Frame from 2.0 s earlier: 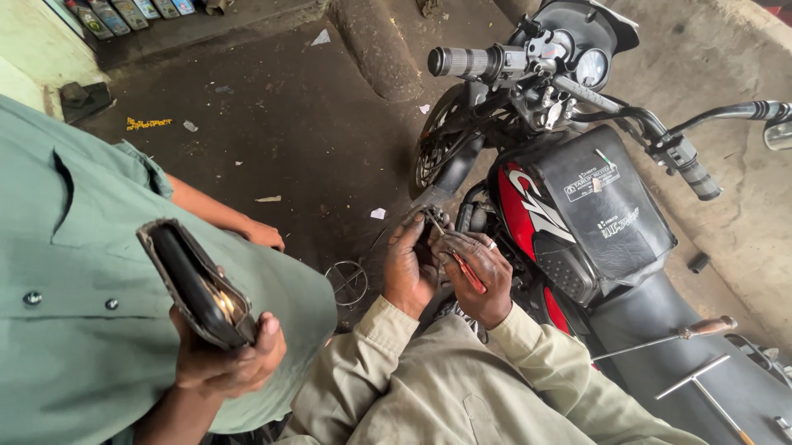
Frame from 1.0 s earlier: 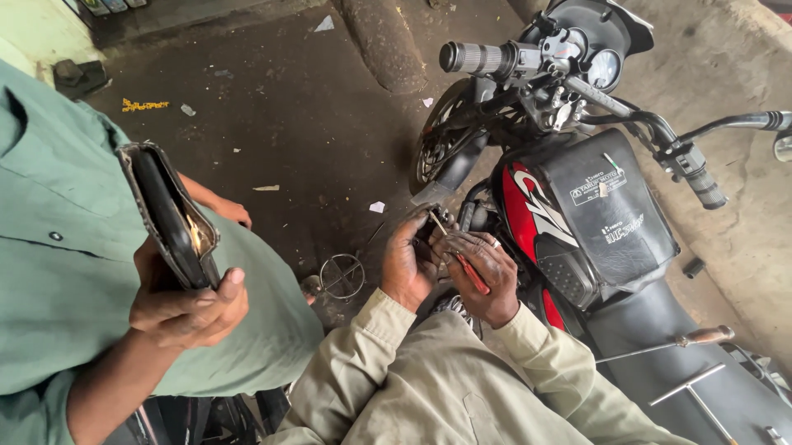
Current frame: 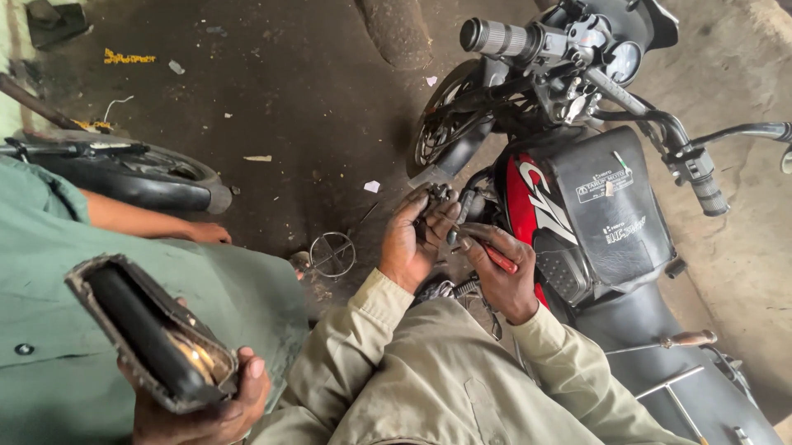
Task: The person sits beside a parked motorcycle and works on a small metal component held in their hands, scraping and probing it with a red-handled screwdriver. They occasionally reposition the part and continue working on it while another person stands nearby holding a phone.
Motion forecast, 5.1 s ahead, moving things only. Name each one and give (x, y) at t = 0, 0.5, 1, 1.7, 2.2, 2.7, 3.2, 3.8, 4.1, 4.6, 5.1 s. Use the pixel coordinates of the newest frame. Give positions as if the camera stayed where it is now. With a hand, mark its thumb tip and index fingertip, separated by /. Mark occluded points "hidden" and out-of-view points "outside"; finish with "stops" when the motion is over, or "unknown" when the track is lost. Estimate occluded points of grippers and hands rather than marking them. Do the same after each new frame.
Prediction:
red-handled screwdriver: (488, 251) (476, 234) (442, 232) (497, 227) (479, 238) (449, 247) (469, 246) (464, 246) (462, 246) (464, 242) (477, 229)
left hand: (421, 196)/(428, 187) (422, 199)/(428, 192) (425, 203)/(432, 194) (428, 211)/(432, 203) (424, 211)/(427, 201) (428, 213)/(433, 203) (423, 209)/(430, 199) (423, 211)/(429, 204) (423, 210)/(429, 206) (421, 210)/(426, 206) (418, 213)/(420, 208)
right hand: (466, 241)/(462, 228) (466, 227)/(465, 213) (438, 231)/(440, 222) (465, 228)/(464, 214) (454, 235)/(454, 223) (443, 245)/(437, 228) (446, 247)/(446, 233) (445, 247)/(441, 233) (446, 247)/(442, 231) (445, 246)/(441, 234) (449, 239)/(440, 228)

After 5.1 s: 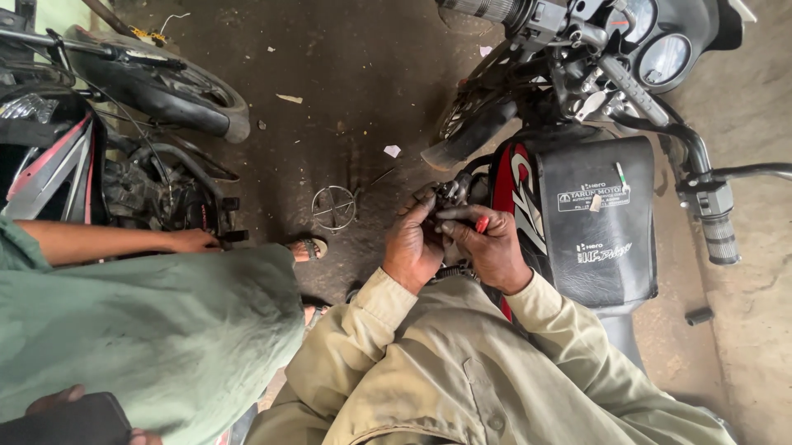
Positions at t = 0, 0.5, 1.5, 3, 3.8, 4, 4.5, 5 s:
small metal component: (448, 194) (447, 195) (444, 199) (438, 188) stops
left hand: (427, 196)/(429, 191) (428, 196)/(431, 190) (427, 198)/(433, 191) (420, 190)/(434, 182) stops
right hand: (449, 229)/(443, 216) (440, 233)/(435, 222) (447, 226)/(440, 217) (439, 219)/(432, 214) (482, 225)/(483, 231) (476, 222)/(483, 231) (470, 219)/(482, 239) (502, 205)/(490, 215)

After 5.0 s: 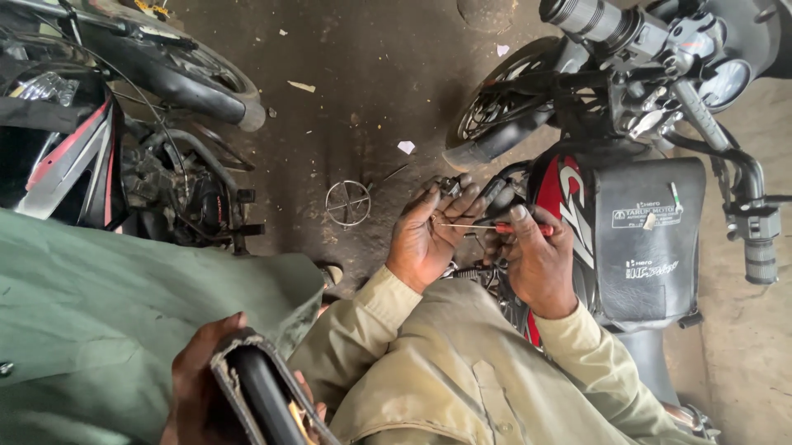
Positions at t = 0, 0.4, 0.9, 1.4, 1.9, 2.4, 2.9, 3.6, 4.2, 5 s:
small metal component: (450, 188) (459, 186) (460, 189) (465, 189) (470, 190) (468, 191) (468, 191) (471, 193) stops
red-handled screwdriver: (500, 227) (517, 223) (517, 222) (515, 224) (514, 225) (512, 231) (513, 239) stops
left hand: (432, 187)/(450, 182) (438, 191)/(442, 181) (441, 195)/(447, 176) (445, 196)/(451, 180) (449, 198)/(454, 180) stops
right hand: (520, 211)/(506, 220) (535, 215)/(516, 217) (523, 214)/(510, 215) (525, 219)/(512, 216) (528, 220)/(511, 217) (522, 227)/(510, 223) (519, 235)/(518, 232) (518, 231)/(518, 227) (515, 231)/(518, 227) (504, 235)/(512, 227)

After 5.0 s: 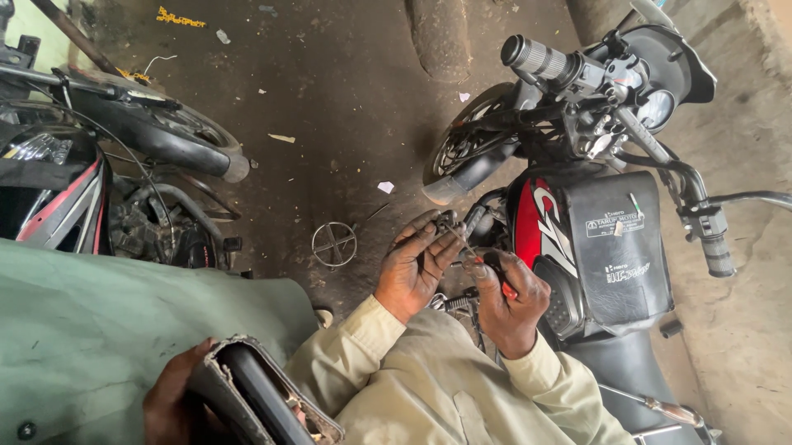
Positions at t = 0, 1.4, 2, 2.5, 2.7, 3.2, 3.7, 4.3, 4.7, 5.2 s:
red-handled screwdriver: (483, 265) (484, 267) (485, 264) (489, 261) (495, 246) (498, 238) (493, 264) (482, 268) (482, 267) (487, 271)
right hand: (477, 261)/(484, 253) (471, 259)/(479, 249) (479, 251)/(477, 249) (487, 243)/(492, 262) (506, 229)/(490, 239) (522, 221)/(498, 234) (492, 247)/(487, 249) (473, 255)/(478, 248) (471, 255)/(478, 246) (478, 257)/(481, 251)

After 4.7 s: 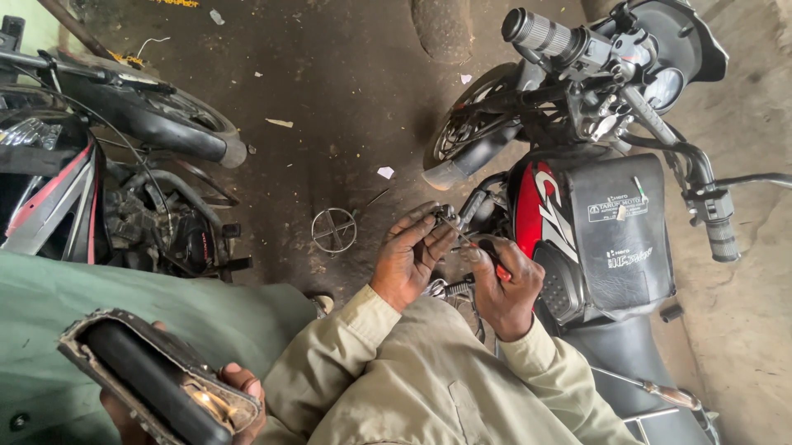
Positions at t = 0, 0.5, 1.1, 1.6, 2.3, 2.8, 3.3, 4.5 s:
small metal component: (447, 215) (442, 216) (439, 211) (437, 208) (438, 210) (437, 211) (445, 208) (463, 192)
red-handled screwdriver: (483, 260) (488, 264) (447, 258) (456, 245) (487, 233) (486, 232) (491, 235) (516, 228)
left hand: (426, 220)/(434, 206) (423, 220)/(429, 205) (424, 216)/(430, 196) (423, 214)/(429, 195) (426, 213)/(431, 193) (427, 214)/(428, 194) (433, 215)/(430, 189) (444, 200)/(445, 170)
right hand: (471, 248)/(478, 238) (478, 250)/(481, 243) (431, 248)/(430, 235) (433, 236)/(431, 231) (455, 223)/(453, 219) (452, 222)/(449, 212) (456, 224)/(458, 214) (485, 220)/(488, 209)

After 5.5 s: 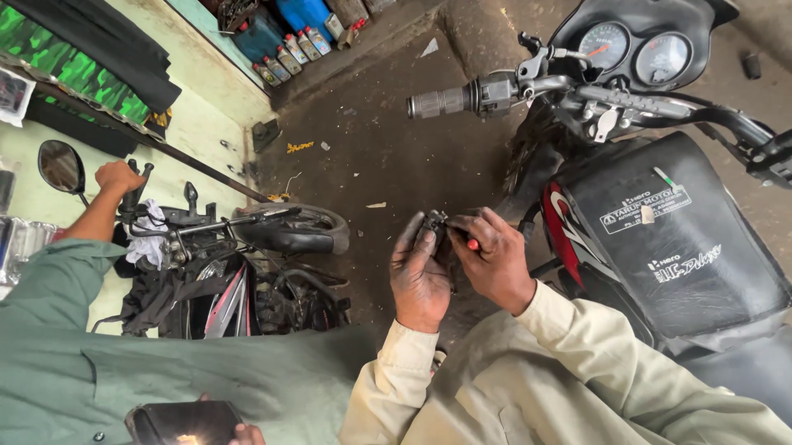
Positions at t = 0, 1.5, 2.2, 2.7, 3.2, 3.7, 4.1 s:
red-handled screwdriver: (473, 245) (466, 254) (462, 262) stops
right hand: (452, 234)/(452, 220) (449, 236)/(455, 211) (449, 243)/(451, 224) (458, 254)/(447, 226) (453, 246)/(450, 226) stops

